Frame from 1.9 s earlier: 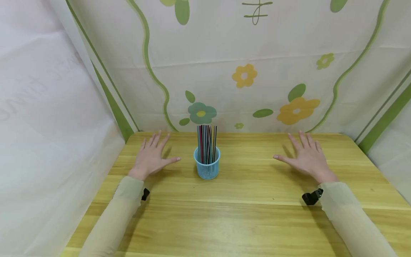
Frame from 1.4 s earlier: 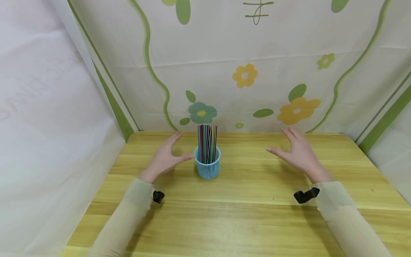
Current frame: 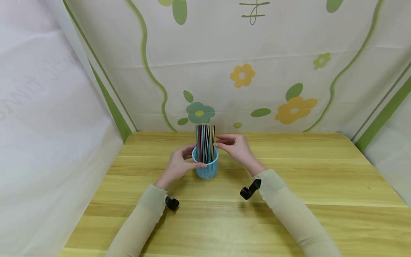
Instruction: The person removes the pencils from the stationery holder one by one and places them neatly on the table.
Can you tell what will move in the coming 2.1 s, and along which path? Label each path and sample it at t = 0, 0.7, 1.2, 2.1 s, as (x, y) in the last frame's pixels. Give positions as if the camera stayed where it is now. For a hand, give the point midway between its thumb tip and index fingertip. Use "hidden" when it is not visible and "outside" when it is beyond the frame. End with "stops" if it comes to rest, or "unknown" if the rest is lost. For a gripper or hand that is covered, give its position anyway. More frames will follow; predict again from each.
black striped pencil: (213, 145) (213, 145) (215, 143) (230, 126)
right hand: (216, 141) (213, 140) (215, 136) (235, 115)

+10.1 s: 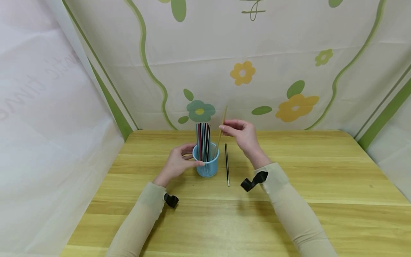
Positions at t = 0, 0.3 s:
right hand: (222, 124) (228, 119)

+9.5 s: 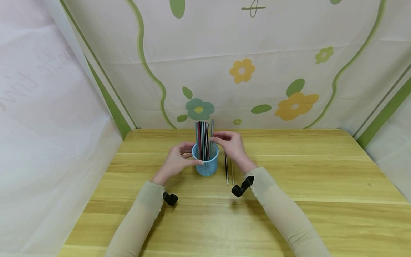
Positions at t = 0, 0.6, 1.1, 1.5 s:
blue striped pencil: (212, 140) (215, 136) (220, 131) (228, 127)
right hand: (212, 136) (215, 131) (221, 124) (232, 120)

